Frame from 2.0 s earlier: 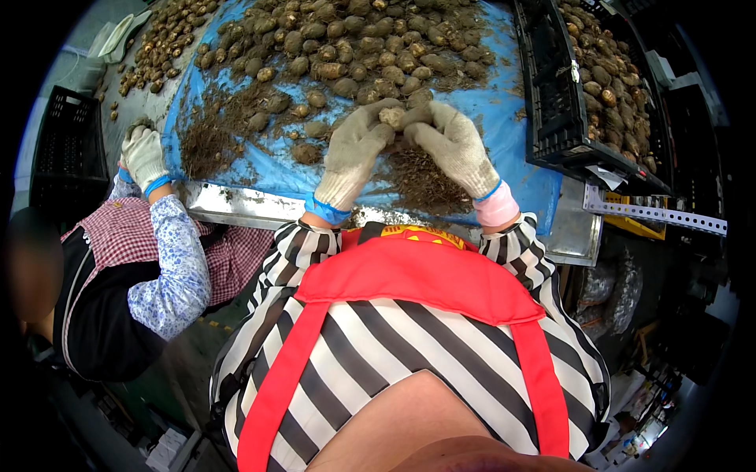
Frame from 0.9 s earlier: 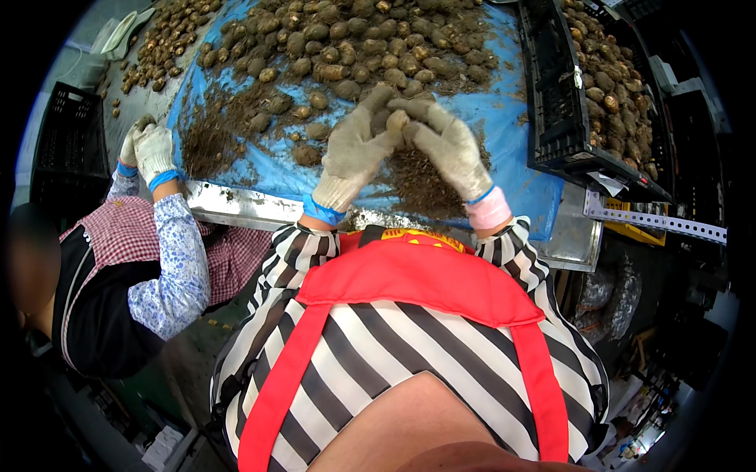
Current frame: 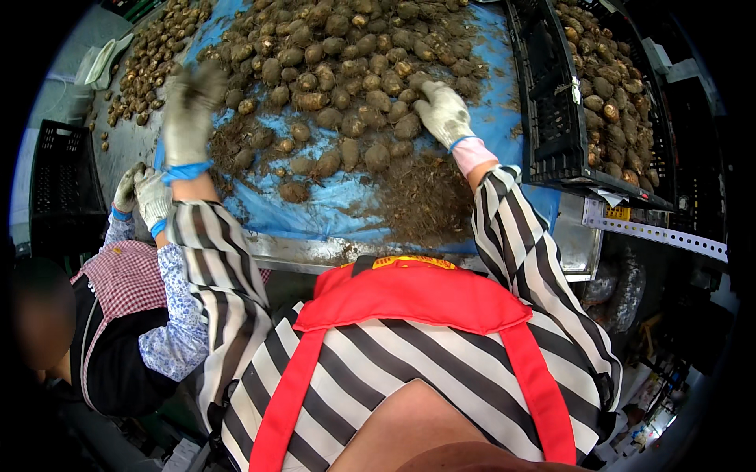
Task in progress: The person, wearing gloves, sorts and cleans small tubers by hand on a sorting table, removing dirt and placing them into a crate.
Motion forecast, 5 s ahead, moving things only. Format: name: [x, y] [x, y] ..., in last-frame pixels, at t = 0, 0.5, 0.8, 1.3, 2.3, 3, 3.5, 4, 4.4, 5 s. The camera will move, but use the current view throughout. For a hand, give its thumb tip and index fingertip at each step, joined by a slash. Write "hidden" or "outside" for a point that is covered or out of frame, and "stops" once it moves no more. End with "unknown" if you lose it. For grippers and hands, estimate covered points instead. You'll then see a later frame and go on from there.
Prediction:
oblong taro tuber with pale end: [418, 81] [402, 114] [395, 145] [390, 158] [392, 160] [375, 160] [386, 179] [376, 163] stops
left hand: [180, 74]/[198, 65] [372, 138]/[369, 100] [396, 162]/[391, 130] [385, 168]/[379, 143] [380, 173]/[380, 143] [363, 175]/[369, 138] [356, 189]/[384, 157] [347, 171]/[367, 148] [370, 167]/[371, 153] [348, 167]/[374, 158]
right hand: [421, 102]/[420, 86] [413, 127]/[401, 119] [418, 137]/[406, 127] [403, 163]/[393, 146] [428, 129]/[417, 131] [404, 159]/[394, 135] [408, 144]/[397, 142] [401, 165]/[392, 147] [398, 165]/[390, 148] [404, 160]/[390, 147]

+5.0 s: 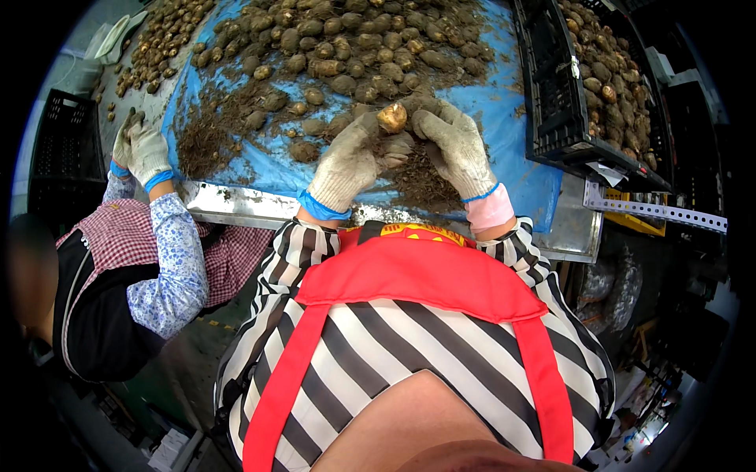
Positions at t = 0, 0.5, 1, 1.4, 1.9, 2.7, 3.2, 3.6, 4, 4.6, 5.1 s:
oblong taro tuber with pale end: [392, 118] [396, 121] [404, 136] [393, 128] [399, 144] [397, 153] [401, 148] [397, 142] [405, 150] [396, 132] [395, 124]
left hand: [365, 119]/[389, 114] [391, 124]/[383, 104] [403, 143]/[397, 120] [384, 134]/[388, 108] [391, 142]/[402, 110] [394, 146]/[408, 113] [405, 154]/[410, 113] [396, 145]/[402, 112] [408, 146]/[410, 121] [372, 125]/[393, 124] [389, 136]/[406, 127]
right hand: [419, 113]/[406, 103] [410, 125]/[402, 111] [413, 117]/[407, 119] [416, 121]/[404, 109] [420, 116]/[409, 102] [413, 146]/[397, 127] [413, 118]/[396, 110] [413, 142]/[399, 127] [410, 116]/[397, 116] [401, 141]/[397, 118] [414, 124]/[402, 110]

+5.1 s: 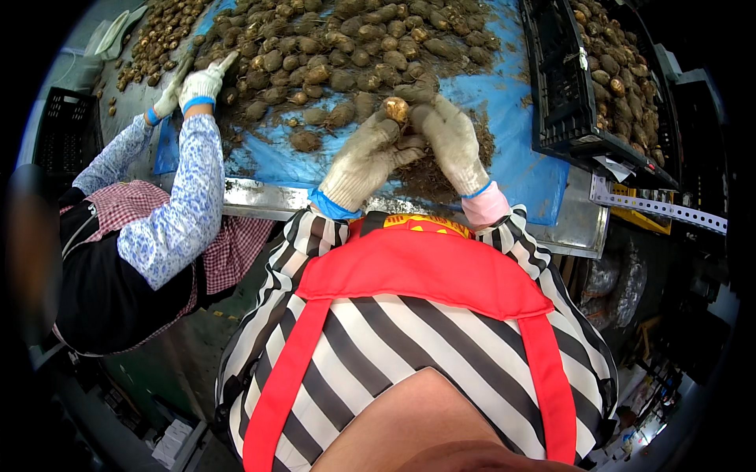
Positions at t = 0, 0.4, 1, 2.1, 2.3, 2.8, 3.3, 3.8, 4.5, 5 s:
oblong taro tuber with pale end: [395, 111] [384, 122] [383, 122] hidden hidden hidden hidden hidden hidden hidden
left hand: [388, 123]/[406, 114] [375, 116]/[403, 123] [384, 118]/[404, 117] [307, 96]/[326, 93] [175, 28]/[190, 12] [304, 101]/[320, 103] [328, 119]/[338, 118] [358, 109]/[366, 87] stops
right hand: [414, 111]/[402, 97] [404, 120]/[390, 111] [402, 120]/[396, 106] [410, 124]/[408, 135] [403, 140]/[401, 147] [409, 104]/[407, 90] [375, 90]/[366, 68] [370, 107]/[370, 75] [387, 88]/[378, 85] [385, 106]/[380, 92]

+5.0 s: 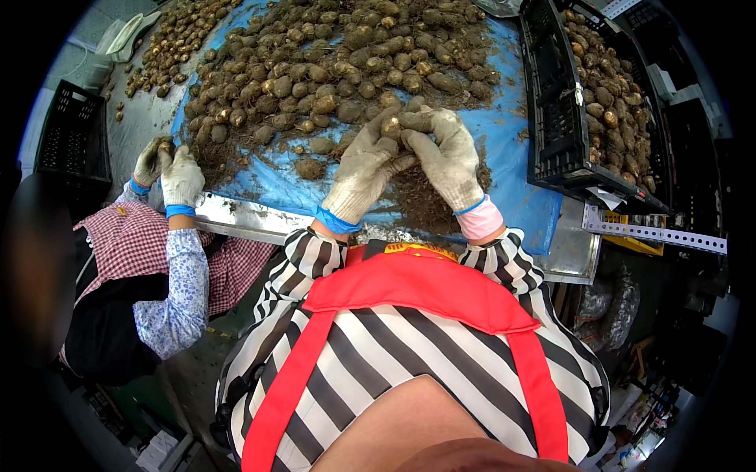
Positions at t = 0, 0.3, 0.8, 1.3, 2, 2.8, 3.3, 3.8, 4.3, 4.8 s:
oval taro tuber with pale tip: [393, 127] [386, 124] [391, 126] [389, 127] [397, 129] [395, 135] [415, 146] [411, 147] [401, 130] [400, 128]
left hand: [390, 141]/[394, 111] [381, 139]/[385, 111] [386, 139]/[385, 111] [386, 137]/[390, 110] [393, 136]/[400, 107] [398, 135]/[398, 116] [420, 155]/[414, 124] [416, 153]/[402, 104] [399, 140]/[400, 109] [406, 138]/[407, 106]
right hand: [411, 137]/[406, 122] [419, 151]/[413, 143] [410, 151]/[408, 141] [411, 141]/[408, 127] [418, 123]/[412, 114] [417, 125]/[409, 117] [427, 120]/[416, 114] [420, 130]/[410, 126] [425, 125]/[418, 111] [439, 120]/[434, 112]

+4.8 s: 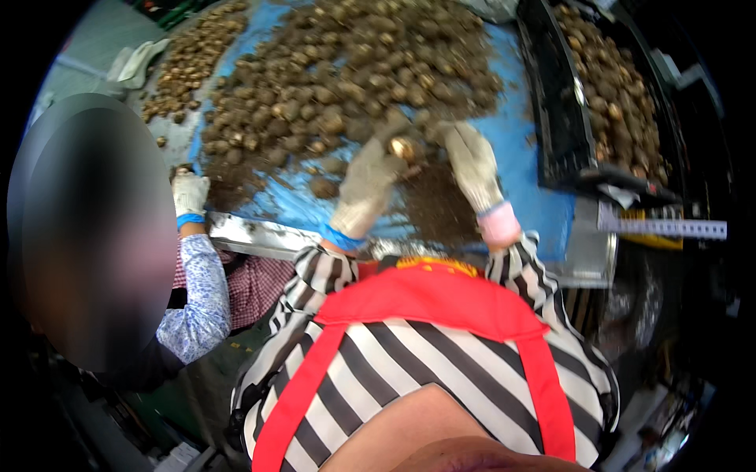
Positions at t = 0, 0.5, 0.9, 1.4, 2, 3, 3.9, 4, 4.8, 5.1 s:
oval taro tuber with pale tip: [403, 147] [410, 173] [416, 153] [408, 143] [413, 144] [433, 164] [417, 153] [416, 153] [427, 165] [425, 162]
left hand: [408, 157]/[409, 126] [413, 187]/[407, 133] [413, 168]/[402, 131] [406, 157]/[407, 115] [415, 156]/[406, 129] [425, 175]/[425, 142] [415, 163]/[411, 131] [414, 162]/[411, 130] [418, 169]/[424, 144] [409, 154]/[425, 144]
right hand: [442, 137]/[438, 130] [419, 156]/[410, 151] [433, 158]/[423, 137] [461, 131]/[435, 130] [421, 147]/[415, 129] [443, 136]/[430, 131] [440, 153]/[431, 143] [436, 155]/[428, 148] [448, 147]/[440, 147] [461, 150]/[451, 141]

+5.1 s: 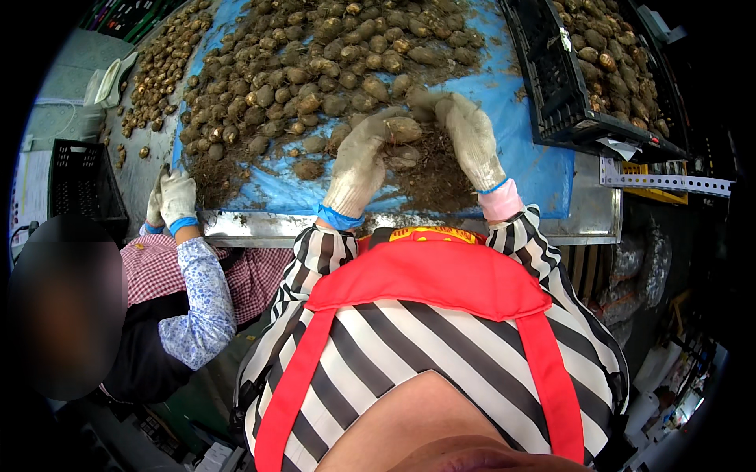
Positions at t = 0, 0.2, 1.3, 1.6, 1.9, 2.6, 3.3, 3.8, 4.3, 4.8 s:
oval taro tuber with pale tip: [402, 130] [403, 131] [400, 122] [394, 130] [425, 149] hidden hidden hidden hidden hidden
round hairy taro tuber: hidden hidden hidden [415, 96] [415, 96] [415, 96] [409, 102] [400, 117] [394, 109] [382, 103]
left hand: [382, 124]/[399, 111] [381, 122]/[393, 109] [390, 142]/[388, 102] [394, 141]/[377, 100] [416, 155]/[413, 119] [208, 71]/[224, 53] [386, 126]/[390, 108] [401, 131]/[408, 112] [395, 127]/[385, 92] [382, 122]/[373, 92]
right hand: [438, 113]/[427, 105] [404, 138]/[398, 101] [415, 127]/[405, 102] [408, 131]/[399, 117] [434, 129]/[426, 118] [443, 118]/[446, 101] [412, 121]/[407, 81] [414, 113]/[399, 89] [412, 115]/[409, 95] [432, 129]/[426, 126]

